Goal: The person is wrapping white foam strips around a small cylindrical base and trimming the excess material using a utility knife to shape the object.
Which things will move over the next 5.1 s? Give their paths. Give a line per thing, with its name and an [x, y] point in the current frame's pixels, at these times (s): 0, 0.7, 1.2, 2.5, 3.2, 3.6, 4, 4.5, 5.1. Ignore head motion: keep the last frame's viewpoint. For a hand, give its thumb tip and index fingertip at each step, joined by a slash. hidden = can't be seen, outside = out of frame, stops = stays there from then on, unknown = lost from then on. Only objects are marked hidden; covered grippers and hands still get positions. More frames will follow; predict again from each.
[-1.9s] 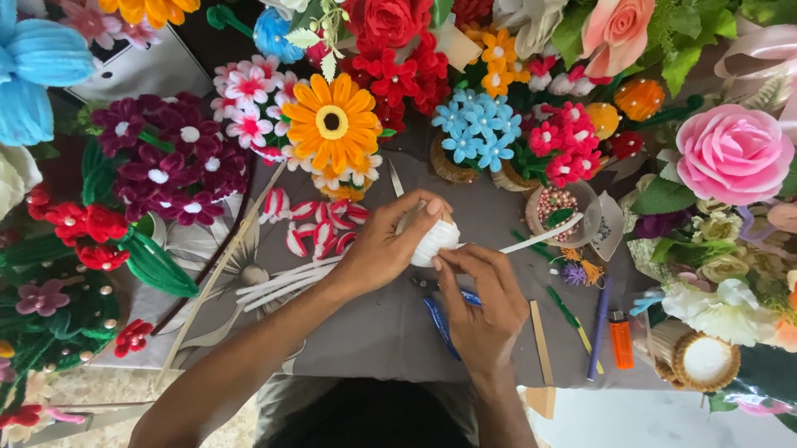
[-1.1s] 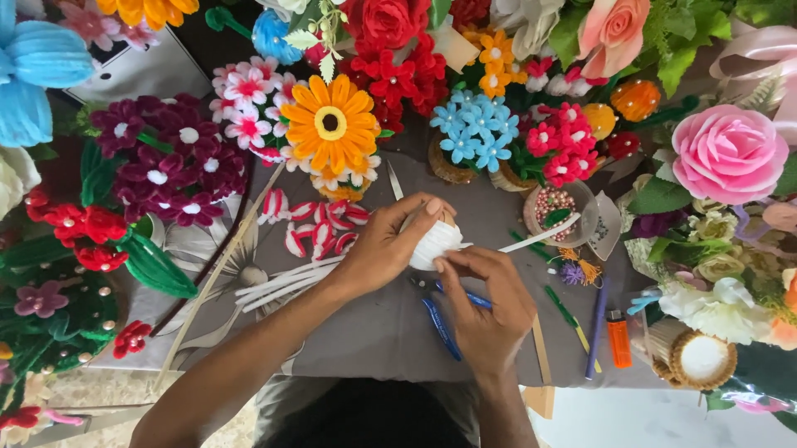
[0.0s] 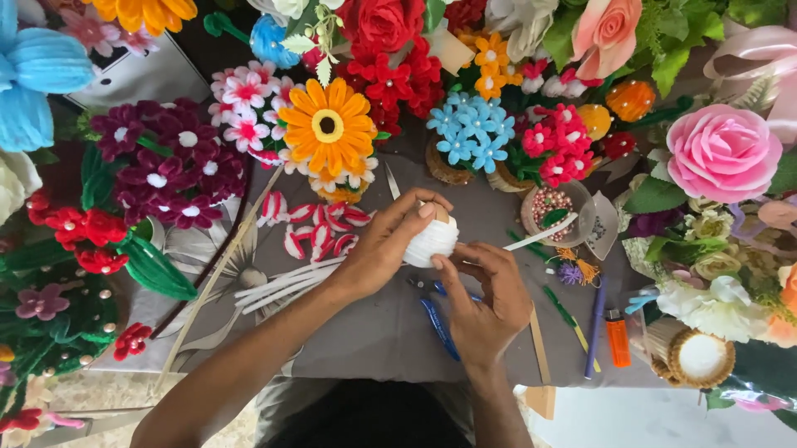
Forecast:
left hand: [430, 210]/[450, 214] [421, 211]/[451, 206] [418, 208]/[448, 208] [419, 202]/[446, 215] [419, 205]/[447, 216] [420, 205]/[450, 214] [414, 204]/[449, 212] [430, 210]/[462, 196] [427, 210]/[459, 197]
right hand: [436, 259]/[461, 246] [432, 258]/[454, 247] [431, 257]/[451, 245] [431, 257]/[437, 245] [439, 260]/[465, 245] [439, 259]/[457, 249] [439, 259]/[455, 249] [434, 263]/[459, 243] [434, 259]/[453, 246]

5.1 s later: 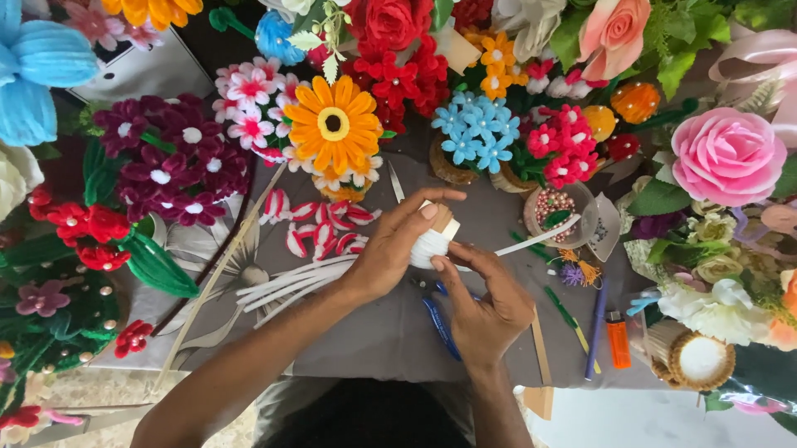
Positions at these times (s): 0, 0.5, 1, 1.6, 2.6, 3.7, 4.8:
left hand: [432, 210]/[465, 196] [428, 206]/[460, 197] [427, 207]/[457, 197] [432, 214]/[463, 198] [414, 200]/[466, 198] [409, 197]/[459, 197] [411, 204]/[450, 202]
right hand: [438, 259]/[458, 245] [434, 254]/[449, 244] [433, 254]/[446, 243] [455, 255]/[461, 243] [454, 262]/[448, 250] [452, 267]/[461, 246] [447, 249]/[460, 243]

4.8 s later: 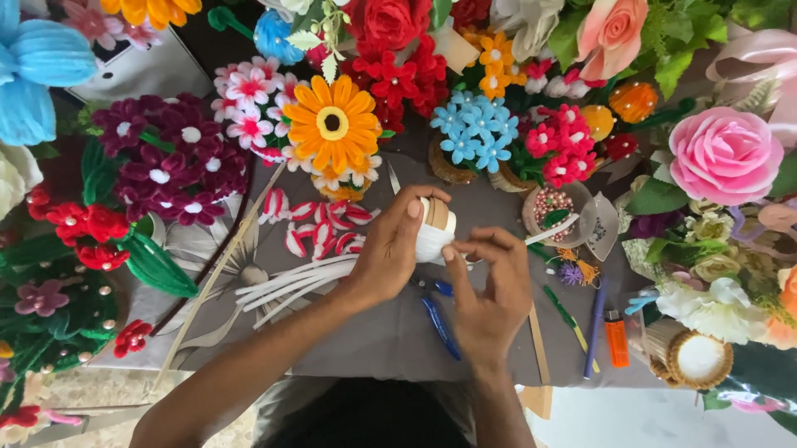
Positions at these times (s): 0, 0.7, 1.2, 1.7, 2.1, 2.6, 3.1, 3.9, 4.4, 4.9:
white fuzzy strip: [544, 235] [544, 235] [544, 235] [544, 235] [544, 235] [544, 235] [544, 235] [553, 234] [533, 227] [452, 310]
left hand: [409, 202]/[449, 201] [417, 205]/[449, 201] [412, 203]/[453, 197] [415, 212]/[454, 184] [416, 213]/[453, 184] [412, 216]/[451, 196] [415, 217]/[453, 190] [435, 227]/[453, 199] [434, 223]/[452, 198] [441, 231]/[452, 201]
right hand: [446, 248]/[458, 242] [441, 248]/[439, 240] [440, 249]/[442, 232] [438, 249]/[440, 232] [439, 249]/[441, 232] [436, 257]/[450, 231] [438, 253]/[442, 241] [501, 268]/[492, 259] [523, 253]/[533, 247] [435, 263]/[430, 282]

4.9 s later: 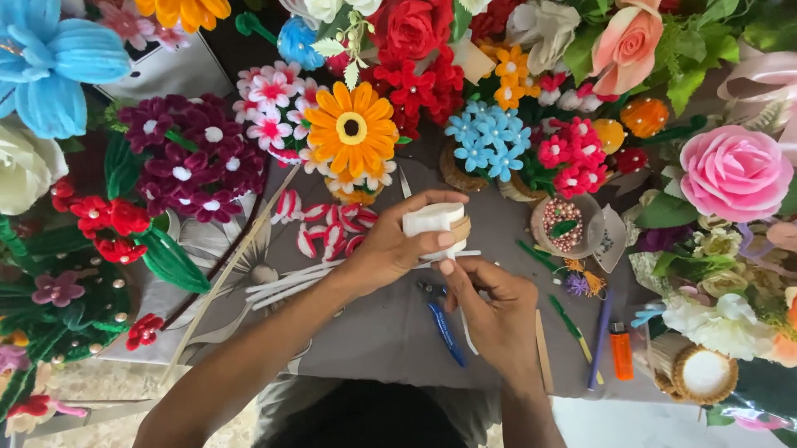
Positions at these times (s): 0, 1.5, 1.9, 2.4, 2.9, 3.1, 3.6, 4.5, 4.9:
small cylindrical base wrapped in white: [436, 230] [440, 233] [440, 233] [440, 233] [440, 234] [440, 237] [437, 242] [439, 252] [435, 230]
white fuzzy strip: [463, 314] [469, 321] [466, 321] [466, 321] [462, 324] [453, 315] [448, 314] [447, 316] [454, 305]
left hand: [454, 236]/[465, 207] [459, 244]/[469, 210] [459, 243]/[469, 212] [459, 241]/[469, 213] [458, 240]/[470, 216] [458, 241]/[471, 218] [460, 251]/[473, 217] [466, 275]/[469, 249] [460, 234]/[469, 205]
right hand: [446, 267]/[440, 286] [455, 267]/[438, 285] [452, 267]/[435, 287] [452, 268]/[433, 283] [450, 267]/[431, 285] [453, 272]/[436, 284] [458, 249]/[454, 241] [462, 254]/[458, 257] [484, 224]/[486, 219]

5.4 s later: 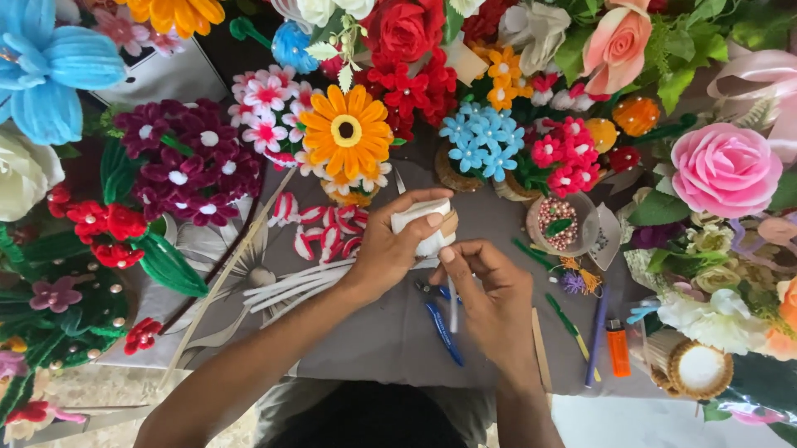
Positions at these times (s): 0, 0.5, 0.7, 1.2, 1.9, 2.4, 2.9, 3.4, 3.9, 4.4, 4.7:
small cylindrical base wrapped in white: [425, 227] [425, 228] [427, 229] [444, 241] [434, 243] [438, 243] [440, 240] [439, 240] [442, 242] [436, 233] [439, 232]
white fuzzy strip: [453, 296] [452, 296] [454, 295] [494, 299] [500, 259] [508, 255] [508, 244] [506, 247] [503, 256] [493, 252] [493, 252]
blue-handled cutting pliers: [442, 311] [442, 311] [442, 311] [442, 311] [442, 311] [453, 311] [477, 291] [475, 296] [480, 300] [476, 299] [452, 313]
left hand: [442, 216]/[451, 194] [440, 212]/[453, 195] [436, 210]/[455, 195] [450, 245]/[455, 205] [449, 247]/[453, 221] [454, 247]/[457, 223] [454, 246]/[454, 217] [455, 248]/[455, 218] [456, 252]/[459, 222] [451, 238]/[450, 209] [453, 239]/[453, 208]
right hand: [443, 252]/[437, 260] [438, 255]/[435, 265] [439, 253]/[436, 259] [461, 262]/[459, 265] [480, 306]/[512, 282] [445, 338]/[472, 299] [486, 308]/[461, 292] [488, 309]/[460, 300] [493, 306]/[471, 328] [483, 315]/[468, 299] [445, 335]/[471, 293]

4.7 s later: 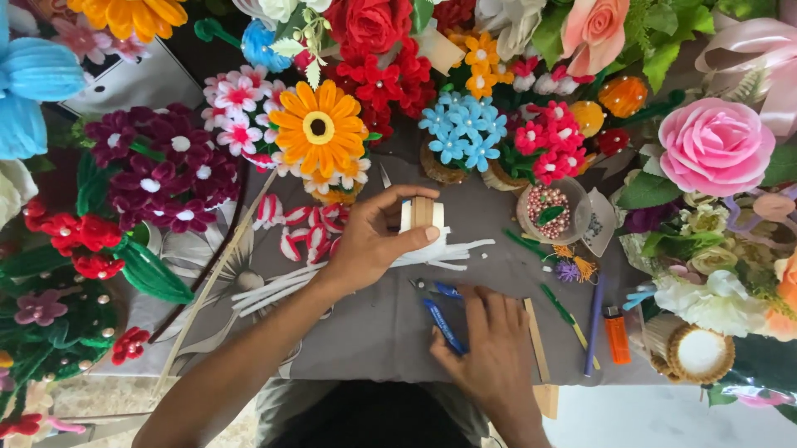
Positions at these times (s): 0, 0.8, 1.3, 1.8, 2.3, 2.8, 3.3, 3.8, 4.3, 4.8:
small cylindrical base wrapped in white: [422, 227] [424, 230] [431, 236] [438, 238] [429, 225] [421, 213] [424, 232] [419, 235] stops
white fuzzy strip: [466, 246] [466, 246] [465, 250] [465, 253] [464, 256] [453, 247] [457, 294] stops
left hand: [436, 233]/[436, 201] [439, 240]/[440, 205] [445, 248]/[448, 209] [454, 283]/[453, 205] [447, 265]/[435, 183] [444, 250]/[426, 176] [438, 258]/[451, 206] [438, 246]/[449, 210] [439, 250]/[448, 212] [439, 253]/[449, 216]
right hand: [438, 330]/[462, 286] [450, 251]/[455, 241] [456, 245]/[452, 246] [464, 245]/[457, 253] [455, 281]/[459, 264] [471, 251]/[468, 249] [441, 248]/[450, 243] [434, 260]/[442, 251] [435, 261]/[438, 268] [436, 262]/[437, 271]

